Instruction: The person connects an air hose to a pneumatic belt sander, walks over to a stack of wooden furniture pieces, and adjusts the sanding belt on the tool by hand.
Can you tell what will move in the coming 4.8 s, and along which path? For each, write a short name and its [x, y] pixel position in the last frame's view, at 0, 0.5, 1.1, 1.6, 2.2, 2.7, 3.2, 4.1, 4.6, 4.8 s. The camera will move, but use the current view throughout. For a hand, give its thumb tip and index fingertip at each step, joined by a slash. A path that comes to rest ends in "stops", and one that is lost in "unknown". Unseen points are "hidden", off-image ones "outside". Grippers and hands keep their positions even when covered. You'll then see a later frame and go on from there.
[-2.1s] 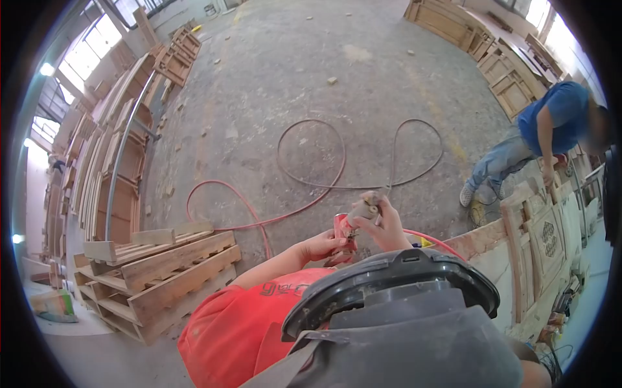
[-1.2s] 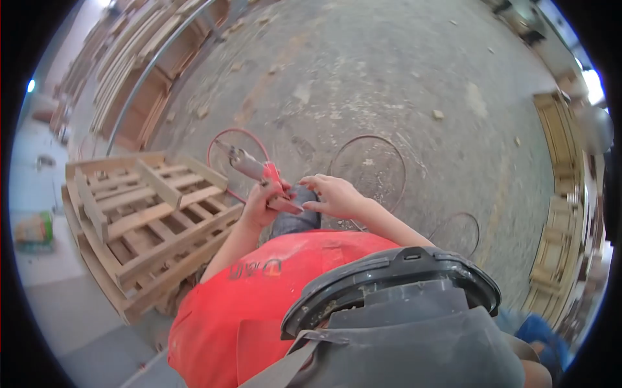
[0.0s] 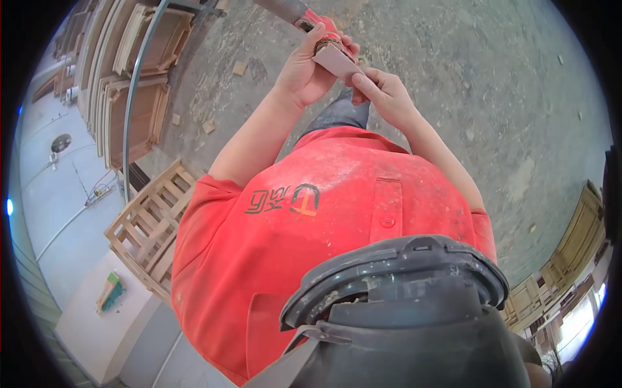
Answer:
right hand: [352, 77]/[348, 86] outside unknown

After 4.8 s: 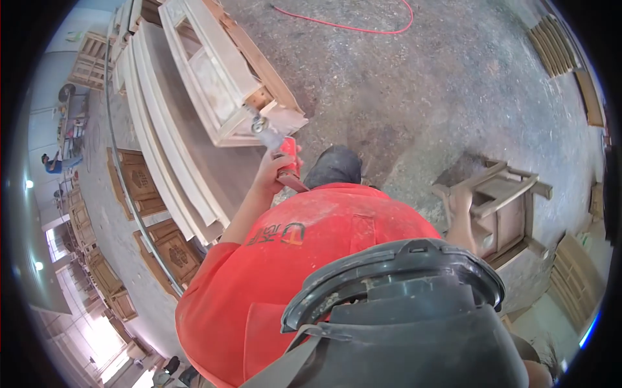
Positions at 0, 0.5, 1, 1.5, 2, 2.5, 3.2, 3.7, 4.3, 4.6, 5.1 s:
red and grey pneumatic sander: [282, 148] [286, 3] outside [273, 2] outside outside outside outside hidden hidden hidden
red air hose with green coupler: [384, 33] [384, 33] [384, 33] [370, 42] [389, 4] outside outside outside outside hidden hidden
left hand: [291, 157]/[294, 145] [293, 1]/[287, 4] outside [268, 2]/[276, 8] outside outside outside outside unknown
right hand: [454, 195]/[455, 190] [390, 30]/[391, 32] [352, 9]/[353, 12] [330, 24]/[331, 24] outside outside outside unknown

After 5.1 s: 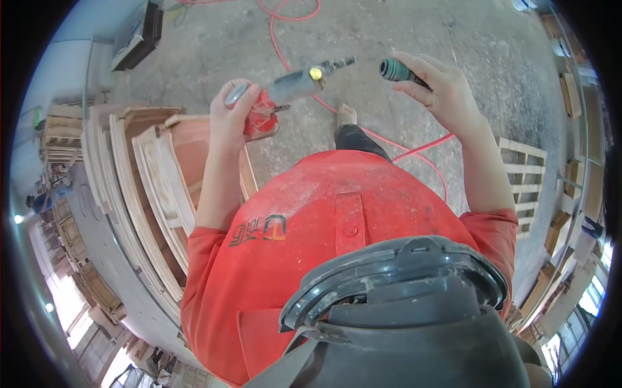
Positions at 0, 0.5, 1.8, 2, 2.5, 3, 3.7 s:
red and grey pneumatic sander: [269, 99] [285, 1] outside outside outside outside outside
red air hose with green coupler: [428, 146] outside outside outside outside hidden outside
left hand: [252, 84]/[252, 84] outside outside outside outside outside outside
right hand: [397, 84]/[395, 53] outside outside outside outside outside outside

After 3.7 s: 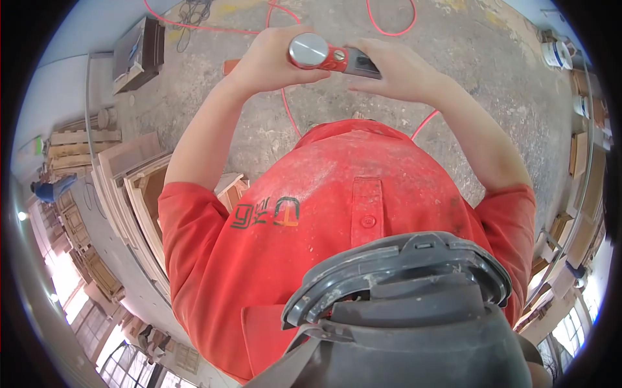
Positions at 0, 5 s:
red and grey pneumatic sander: [332, 58] [368, 7]
red air hose with green coupler: [425, 123] outside
right hand: [356, 82]/[352, 49] [383, 4]/[365, 2]

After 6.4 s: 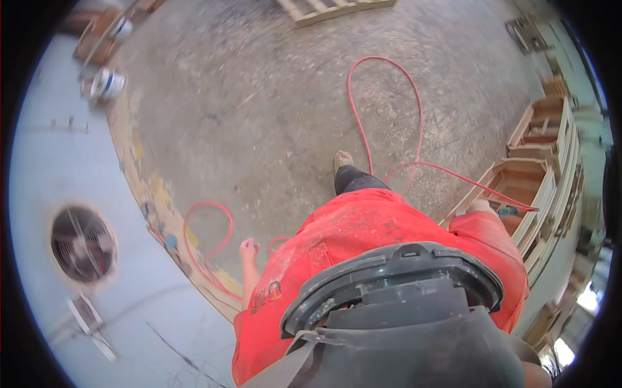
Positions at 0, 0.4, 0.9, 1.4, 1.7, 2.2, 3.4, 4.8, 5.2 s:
red and grey pneumatic sander: [376, 180] [445, 167] [455, 78] [462, 3] outside outside outside outside outside
red air hose with green coupler: [439, 168] [485, 156] [491, 108] [457, 4] outside outside hidden outside hidden
left hand: [249, 228]/[251, 229] [295, 128]/[293, 131] [302, 31]/[296, 33] outside outside outside outside outside outside
right hand: [463, 204]/[465, 201] [446, 176]/[447, 179] [452, 80]/[453, 85] [464, 5]/[464, 8] outside outside outside outside outside

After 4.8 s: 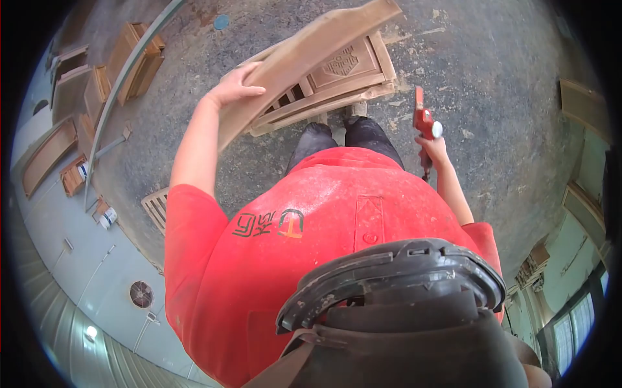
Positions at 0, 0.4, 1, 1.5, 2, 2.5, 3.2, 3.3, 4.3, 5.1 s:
red and grey pneumatic sander: [426, 126] [496, 63] [348, 112] [312, 108] [301, 101] [321, 116] [341, 179] [337, 181] [278, 182] [278, 206]
red air hose with green coupler: [426, 177] [499, 214] [260, 210] [342, 196] [340, 198] [351, 198] [332, 241] [330, 242] [321, 252] [344, 235]
carved slatted wooden panel: [296, 56] [298, 57] [259, 89] [227, 134] [230, 137] [230, 143] [217, 178] stops
left hand: [266, 96]/[269, 68] [263, 103]/[244, 67] [240, 126]/[219, 97] [238, 130]/[215, 102] [239, 129]/[217, 101] [239, 131]/[217, 103] [291, 183]/[292, 176] [299, 185]/[300, 178] [277, 193]/[274, 169] [285, 231]/[279, 206]
right hand: [418, 140]/[421, 139] [504, 72]/[506, 70] [361, 121]/[361, 111] [310, 123]/[321, 114] [304, 108]/[307, 104] [318, 134]/[327, 130] [329, 166]/[323, 153] [323, 164]/[318, 152] [277, 202]/[279, 186] [286, 223]/[293, 211]

